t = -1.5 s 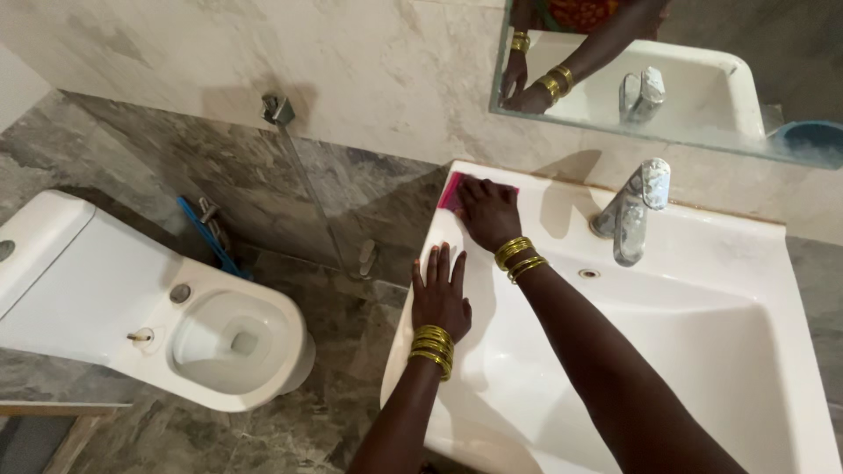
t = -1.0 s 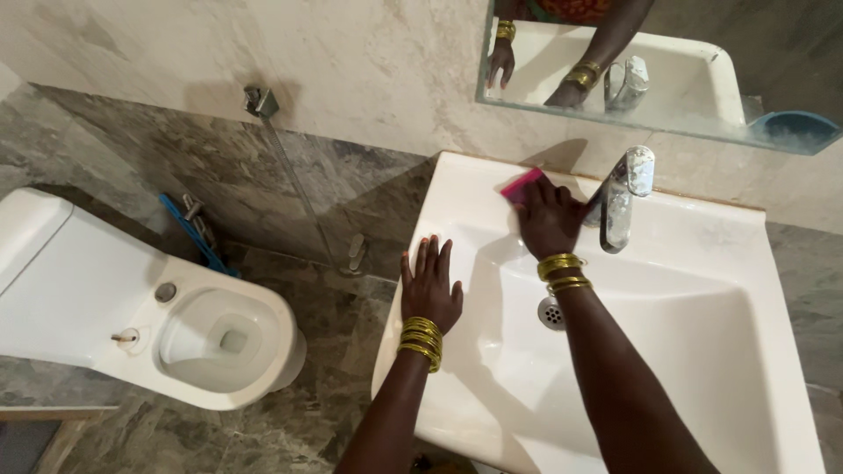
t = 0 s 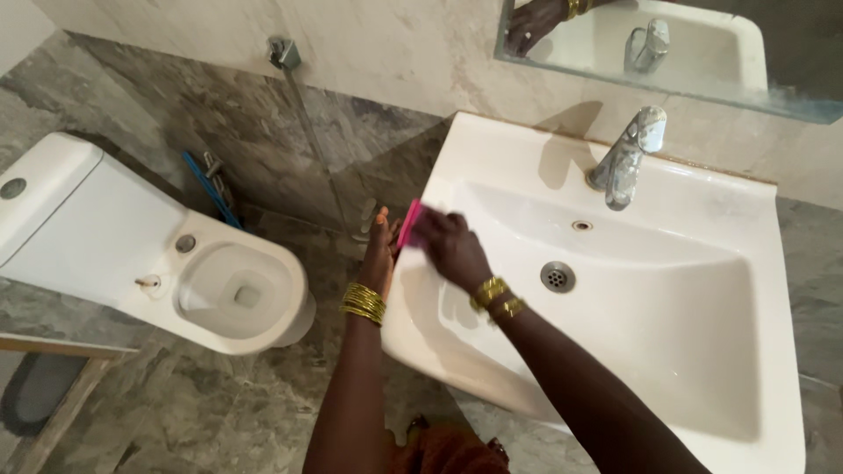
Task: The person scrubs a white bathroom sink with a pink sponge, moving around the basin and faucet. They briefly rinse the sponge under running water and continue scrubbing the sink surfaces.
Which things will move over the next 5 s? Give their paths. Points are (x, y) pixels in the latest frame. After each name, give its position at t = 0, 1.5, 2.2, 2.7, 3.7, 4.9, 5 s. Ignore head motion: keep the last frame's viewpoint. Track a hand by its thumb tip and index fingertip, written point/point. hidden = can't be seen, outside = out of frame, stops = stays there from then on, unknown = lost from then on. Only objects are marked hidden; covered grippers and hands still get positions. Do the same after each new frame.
pink sponge: (415, 225) (446, 312) (516, 252) (555, 270) (580, 286) (622, 227) (585, 209)
left hand: (377, 219)/(385, 207) (456, 223)/(452, 196) (457, 226)/(460, 191) (463, 235)/(465, 195) (467, 244)/(471, 206) (455, 237)/(474, 193) (454, 235)/(475, 192)
right hand: (428, 244)/(415, 226) (454, 329)/(448, 309) (514, 267)/(513, 246) (555, 284)/(550, 266) (579, 308)/(567, 281) (606, 244)/(619, 212) (576, 231)/(580, 201)

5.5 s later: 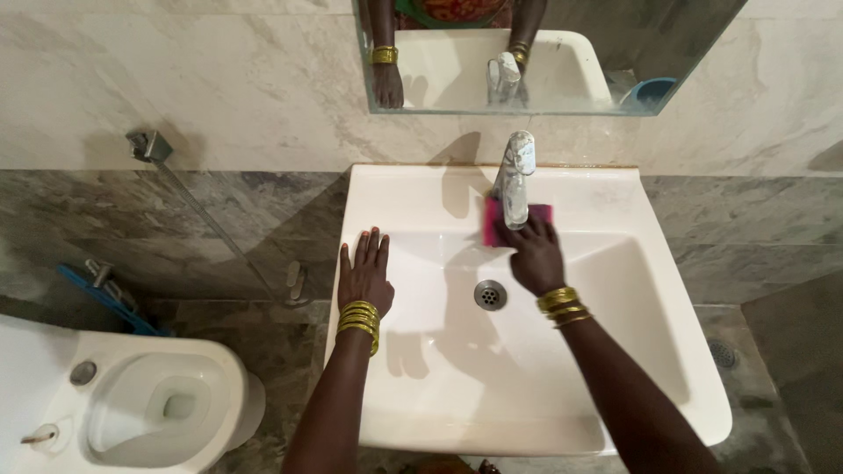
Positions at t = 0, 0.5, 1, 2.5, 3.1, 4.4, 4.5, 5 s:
pink sponge: (503, 222) (559, 205) (549, 186) (502, 292) (474, 356) (621, 364) (608, 371) (555, 379)
left hand: (380, 281)/(383, 234) (510, 276)/(520, 233) (518, 246)/(517, 214) (454, 260)/(466, 222) (463, 265)/(467, 229) (544, 401)/(507, 383) (547, 399)/(507, 382) (451, 346)/(441, 335)
right hand: (521, 254)/(501, 223) (542, 223)/(544, 205) (541, 206)/(538, 191) (506, 306)/(494, 298) (483, 364)/(478, 355) (634, 383)/(623, 368) (613, 384)/(608, 378) (561, 390)/(548, 381)

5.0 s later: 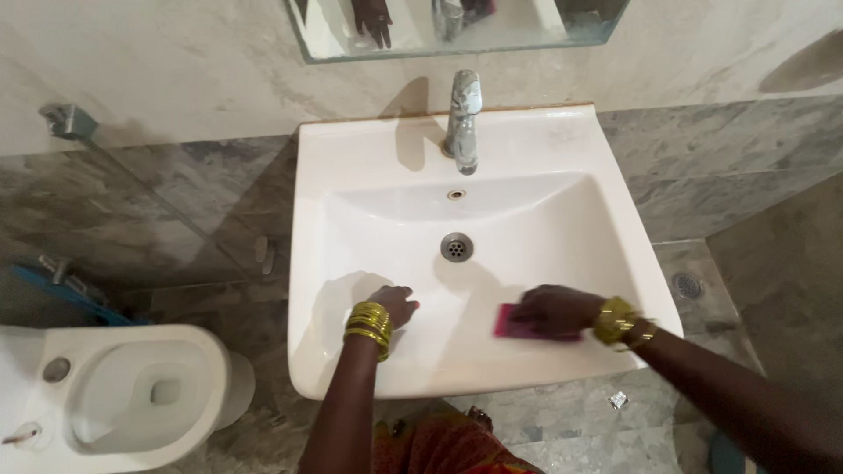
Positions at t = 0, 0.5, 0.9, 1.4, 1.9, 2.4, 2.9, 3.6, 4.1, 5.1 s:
pink sponge: (518, 321) (415, 337) (524, 324) (354, 321) (365, 237) (389, 238) (399, 252) (408, 272) (437, 265) (309, 193)
left hand: (417, 302)/(408, 292) (363, 275)/(369, 257) (360, 294)/(363, 267) (363, 281)/(362, 247) (353, 254)/(342, 222) (342, 261)/(339, 223) (342, 261)/(341, 230) (361, 280)/(344, 233) (354, 267)/(348, 241) (330, 223)/(300, 195)
right hand: (523, 331)/(512, 324) (435, 347)/(412, 337) (536, 330)/(508, 324) (358, 331)/(345, 297) (362, 271)/(363, 245) (397, 258)/(385, 234) (404, 275)/(399, 256) (419, 289)/(412, 273) (453, 289)/(430, 268) (331, 222)/(317, 202)

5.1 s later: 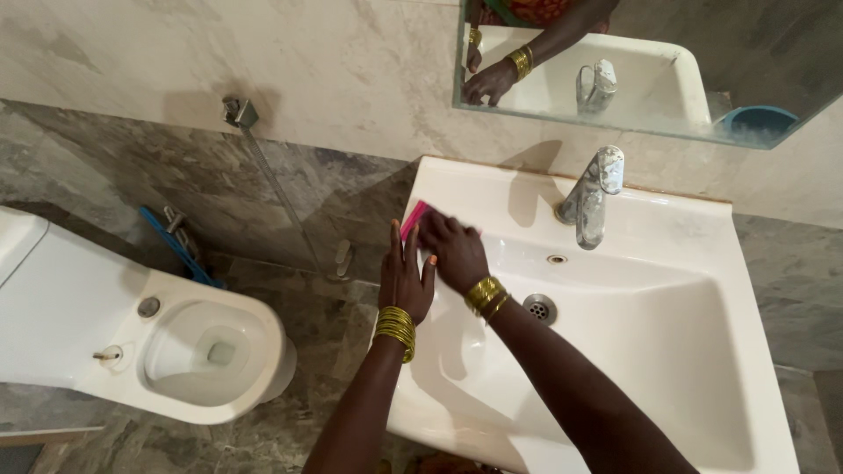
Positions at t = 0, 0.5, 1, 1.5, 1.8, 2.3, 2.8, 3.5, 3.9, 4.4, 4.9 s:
pink sponge: (418, 221) (435, 185) (407, 168) (481, 184) (487, 196) (416, 188) (454, 196) (512, 209) (519, 220) (560, 247) (564, 187)
left hand: (433, 257)/(412, 224) (434, 271)/(422, 232) (430, 273)/(423, 234) (431, 274)/(424, 237) (428, 274)/(422, 238) (431, 269)/(426, 238) (420, 250)/(402, 222) (438, 271)/(424, 236) (433, 276)/(423, 238) (526, 279)/(530, 235) (549, 252)/(550, 212)
right hand: (431, 254)/(422, 231) (446, 204)/(442, 191) (406, 187)/(401, 168) (483, 206)/(485, 181) (486, 218)/(490, 198) (428, 207)/(421, 183) (396, 220)/(397, 214) (511, 231)/(519, 204) (521, 245)/(526, 214) (572, 267)/(575, 240) (580, 213)/(588, 192)

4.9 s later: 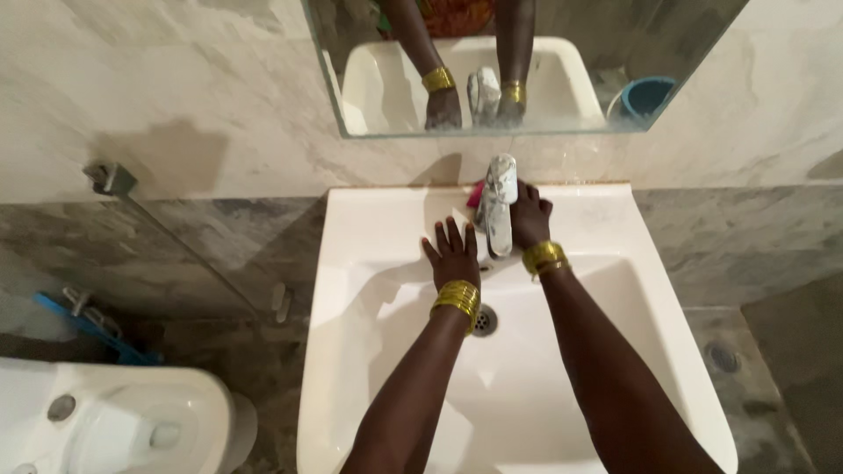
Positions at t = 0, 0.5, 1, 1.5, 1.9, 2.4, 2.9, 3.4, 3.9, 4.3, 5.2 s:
pink sponge: (478, 195) (573, 194) (582, 189) (603, 182) (620, 238) (599, 196) (627, 270) (626, 279) (645, 341) (663, 399) (649, 438)
left hand: (475, 262)/(468, 222) (462, 260)/(470, 219) (526, 271)/(525, 235) (524, 268)/(524, 233) (523, 273)/(525, 237) (527, 261)/(526, 231) (526, 264)/(526, 235) (526, 269)/(528, 239) (640, 441)/(613, 364) (619, 466)/(569, 421) outside/(578, 422)
right hand: (497, 217)/(501, 196) (568, 208)/(574, 192) (567, 202)/(577, 183) (596, 199)/(608, 179) (613, 257)/(623, 235) (596, 213)/(603, 193) (627, 296)/(625, 271) (623, 307)/(621, 283) (643, 373)/(643, 344) (662, 431)/(660, 402) (655, 464)/(654, 436)

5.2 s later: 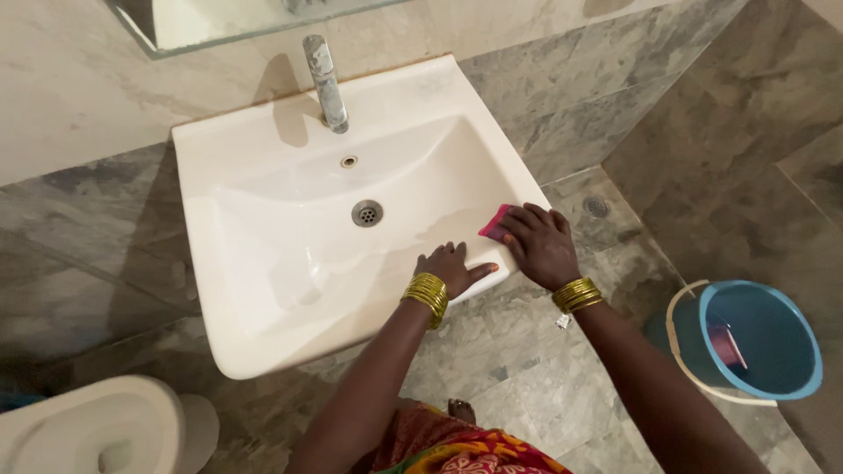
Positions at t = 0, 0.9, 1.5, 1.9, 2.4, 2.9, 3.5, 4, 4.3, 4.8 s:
pink sponge: (499, 225) (474, 254) (402, 294) (378, 314) (314, 335) (292, 343) (239, 358) (217, 356) (182, 275) (184, 239)
left hand: (497, 268)/(461, 249) (425, 271)/(407, 276) (321, 300)/(313, 309) (315, 304)/(300, 300) (253, 320)/(213, 305) (236, 317)/(207, 311) (176, 326)/(201, 314) (149, 325)/(187, 316) (155, 310)/(203, 297) (196, 275)/(193, 276)
right hand: (507, 240)/(503, 223) (479, 265)/(475, 248) (419, 322)/(399, 293) (402, 334)/(370, 321) (343, 352)/(314, 340) (323, 359)/(289, 353) (267, 372)/(231, 365) (245, 371)/(224, 356) (202, 296)/(186, 275) (201, 257)/(184, 237)

